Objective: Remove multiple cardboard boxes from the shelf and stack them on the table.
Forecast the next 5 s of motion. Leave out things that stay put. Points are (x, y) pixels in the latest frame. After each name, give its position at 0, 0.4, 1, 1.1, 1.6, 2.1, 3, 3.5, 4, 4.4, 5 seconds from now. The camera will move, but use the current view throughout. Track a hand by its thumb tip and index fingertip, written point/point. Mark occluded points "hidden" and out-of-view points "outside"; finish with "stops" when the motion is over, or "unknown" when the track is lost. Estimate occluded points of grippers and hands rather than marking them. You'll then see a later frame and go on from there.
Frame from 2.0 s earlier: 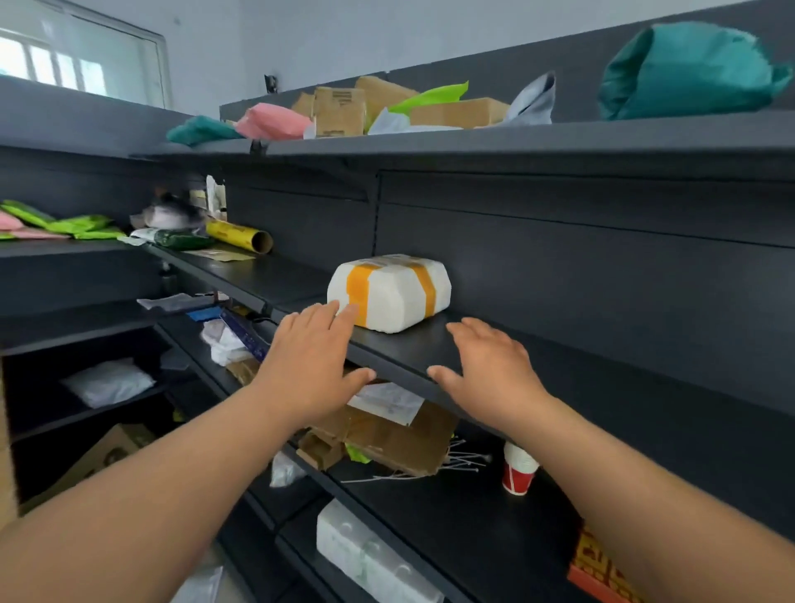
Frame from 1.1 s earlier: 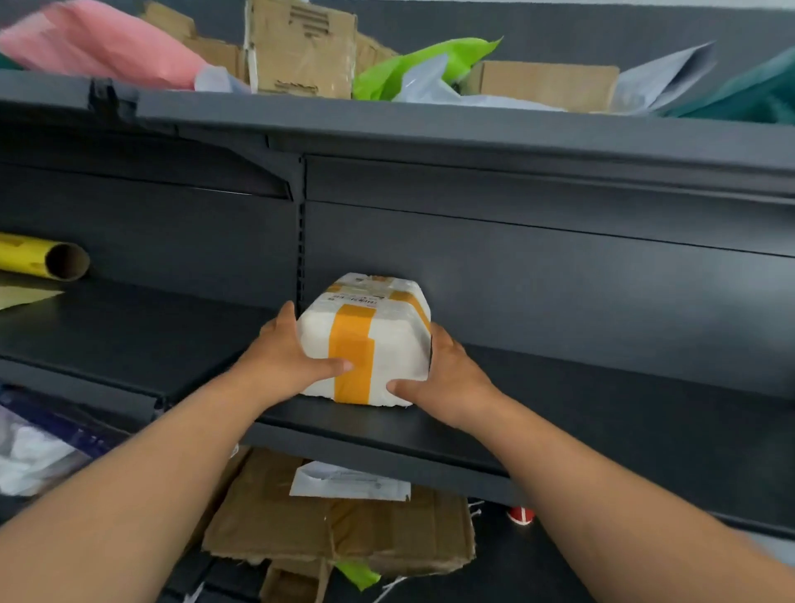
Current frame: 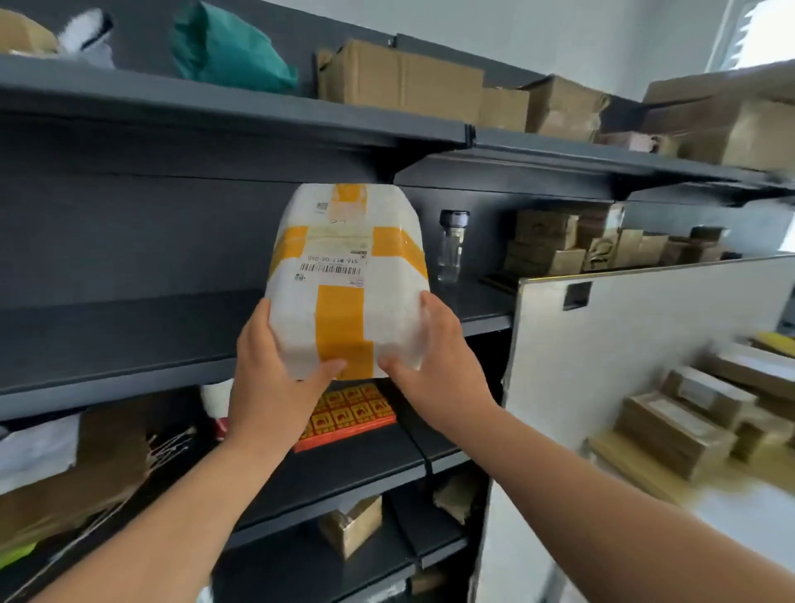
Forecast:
white foam package with orange tape: (347, 280) (611, 313) (720, 350) (730, 349) (750, 344) (747, 346) (748, 360) stops
left hand: (351, 362)/(284, 291) (596, 383)/(537, 306) (710, 370)/(668, 324) (720, 366)/(683, 324) (749, 355)/(715, 324) (749, 361)/(715, 330) (773, 366)/(753, 327) outside outside outside outside
right hand: (380, 349)/(421, 286) (638, 386)/(691, 339) (732, 383)/(786, 366) (742, 380)/(794, 365) (767, 365)/outside (764, 370)/outside outside outside outside outside outside

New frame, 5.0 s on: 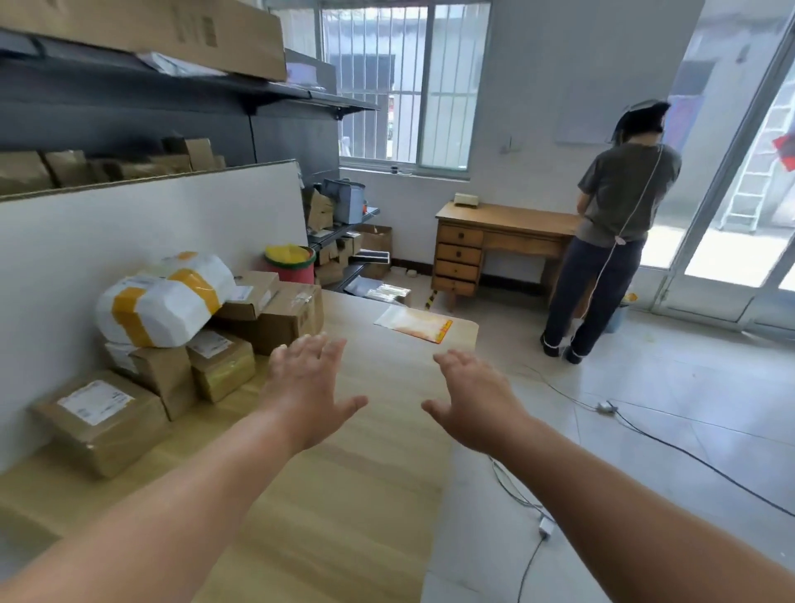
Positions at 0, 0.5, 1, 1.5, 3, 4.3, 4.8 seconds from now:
white foam package with orange tape: (165, 298) (165, 298) (165, 298) (165, 298) (321, 379) (332, 407) (330, 407)
left hand: (368, 386)/(341, 325) (340, 354)/(305, 316) (386, 327)/(347, 303) (287, 306)/(240, 288) (341, 360)/(302, 394) (321, 400)/(274, 432) (331, 380)/(280, 412)
right hand: (419, 398)/(434, 349) (394, 350)/(395, 316) (421, 323)/(411, 300) (325, 292)/(313, 270) (362, 341)/(350, 339) (359, 345)/(364, 351) (359, 355)/(366, 357)

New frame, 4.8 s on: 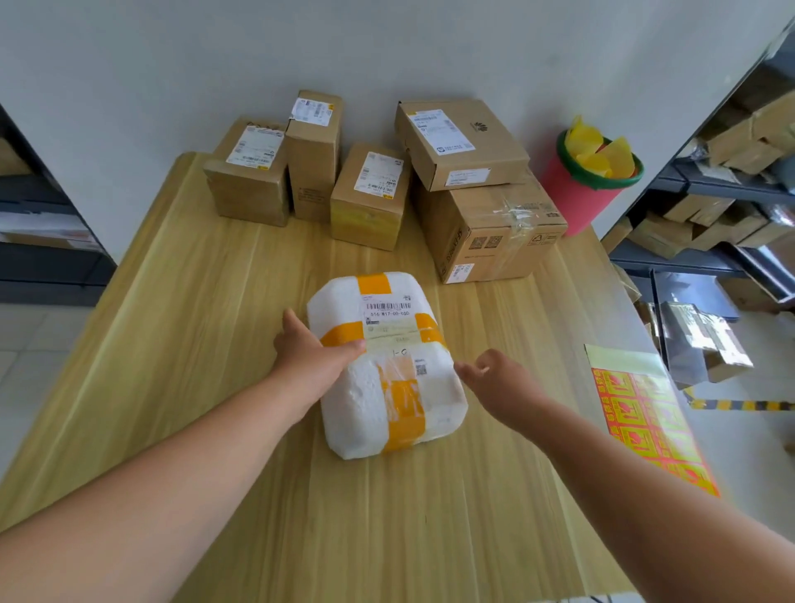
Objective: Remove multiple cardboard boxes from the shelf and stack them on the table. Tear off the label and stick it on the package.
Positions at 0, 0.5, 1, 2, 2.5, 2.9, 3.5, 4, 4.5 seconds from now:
white foam package with orange tape: (385, 362) (381, 369) (386, 381) stops
sheet of red and yellow fragile stickers: (646, 416) (646, 416) (646, 416) (660, 430) (705, 349) (791, 222) hidden hidden hidden
single red and yellow fragile sticker: hidden hidden hidden (620, 383) (654, 320) (699, 203) outside hidden hidden
left hand: (364, 342)/(286, 306) (386, 392)/(344, 343) (486, 370)/(451, 288) (638, 393)/(623, 336) (657, 336)/(624, 281) (704, 241)/(634, 192) outside unknown
right hand: (457, 359)/(475, 370) (436, 364)/(450, 354) (573, 356)/(591, 348) (660, 391)/(668, 385) (706, 317)/(698, 315) outside/(787, 202) outside unknown

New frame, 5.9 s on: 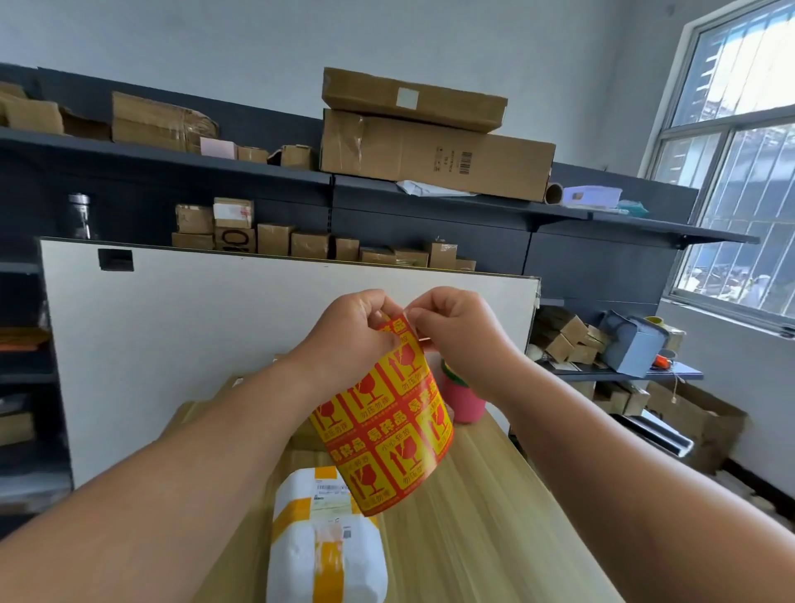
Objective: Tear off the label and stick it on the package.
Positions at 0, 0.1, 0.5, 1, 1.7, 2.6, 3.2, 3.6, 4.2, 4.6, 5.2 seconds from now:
sheet of red and yellow fragile stickers: (383, 423) (347, 418) (321, 405) (439, 468) (484, 564) stops
single red and yellow fragile sticker: (399, 328) (376, 321) (376, 323) (491, 389) (492, 446) (370, 458) (335, 501) (329, 530) (327, 539) stops
left hand: (403, 321)/(411, 322) (379, 319)/(388, 317) (324, 345)/(334, 348) (411, 434)/(418, 430) (466, 459)/(453, 449) (357, 457)/(359, 454) (325, 497)/(325, 494) (316, 528)/(319, 524) (310, 533)/(314, 529) (309, 535)/(313, 531) (313, 531)/(303, 509)
right hand: (410, 308)/(402, 321) (393, 303)/(384, 318) (408, 308)/(394, 318) (510, 367)/(499, 372) (502, 428)/(491, 431) (389, 460)/(393, 462) (352, 505)/(352, 506) (345, 532)/(343, 533) (341, 537)/(342, 530) (343, 536)/(345, 534) (339, 531)/(343, 525)

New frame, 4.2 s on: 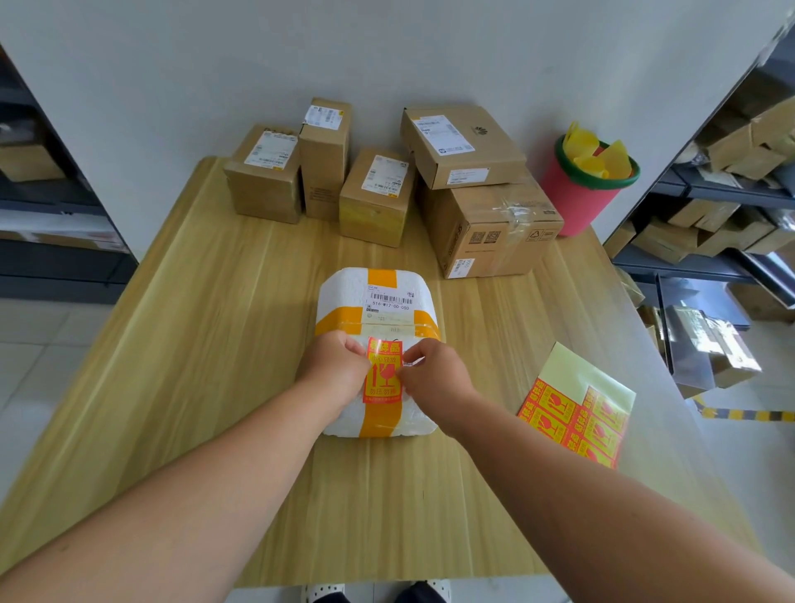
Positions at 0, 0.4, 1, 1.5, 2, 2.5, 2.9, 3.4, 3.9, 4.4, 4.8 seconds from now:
left hand: (361, 354)/(366, 352) (360, 354)/(365, 352) (365, 352)/(352, 325) (389, 379)/(378, 332) (379, 381)/(376, 335) (352, 415)/(360, 386) (352, 424)/(360, 398) (381, 388)/(386, 336) (361, 410)/(383, 359) (384, 381)/(350, 323) (389, 397)/(329, 346)
right hand: (400, 365)/(402, 355) (402, 363)/(405, 361) (398, 359)/(403, 351) (392, 385)/(394, 339) (389, 394)/(377, 356) (406, 425)/(394, 390) (403, 423)/(393, 394) (385, 385)/(388, 340) (398, 423)/(391, 379) (389, 387)/(418, 343) (392, 385)/(429, 369)

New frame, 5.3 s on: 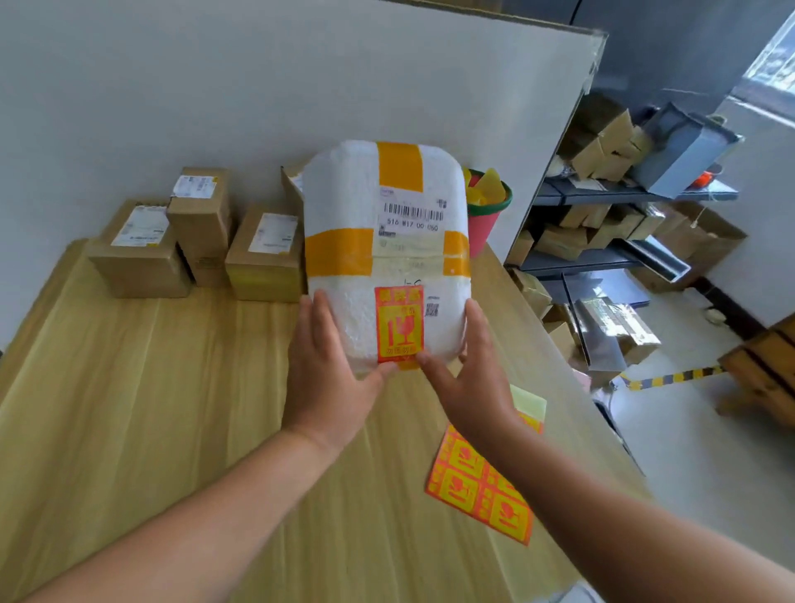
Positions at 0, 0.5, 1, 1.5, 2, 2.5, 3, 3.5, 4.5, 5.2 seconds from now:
white foam package with orange tape: (386, 255) (519, 251) (501, 289) (489, 290) stops
sheet of red and yellow fragile stickers: (484, 472) (484, 472) (484, 472) (484, 472) (484, 472) (484, 472) (484, 472) (484, 472) (484, 472) (486, 452)
single red and yellow fragile sticker: (400, 323) (541, 279) (523, 294) (510, 290) hidden hidden hidden (510, 294) stops
flat cardboard box with Huawei logo: (292, 183) (292, 183) (292, 183) (292, 183) (292, 183) (351, 163) (324, 176) (357, 256) (327, 457) (333, 461)
left hand: (395, 364)/(317, 291) (536, 305)/(480, 252) (521, 316)/(473, 286) (504, 310)/(462, 283) (455, 258)/(424, 230) (337, 212)/(305, 201) (301, 211)/(292, 212) (321, 316)/(302, 301) (270, 524)/(253, 489) (463, 471)/(442, 418)
right hand: (414, 355)/(466, 303) (551, 299)/(567, 279) (531, 307)/(540, 298) (517, 303)/(526, 295) (465, 252)/(472, 229) (380, 202)/(390, 195) (373, 195)/(383, 211) (416, 280)/(421, 276) (401, 510)/(389, 478) (496, 444)/(508, 411)

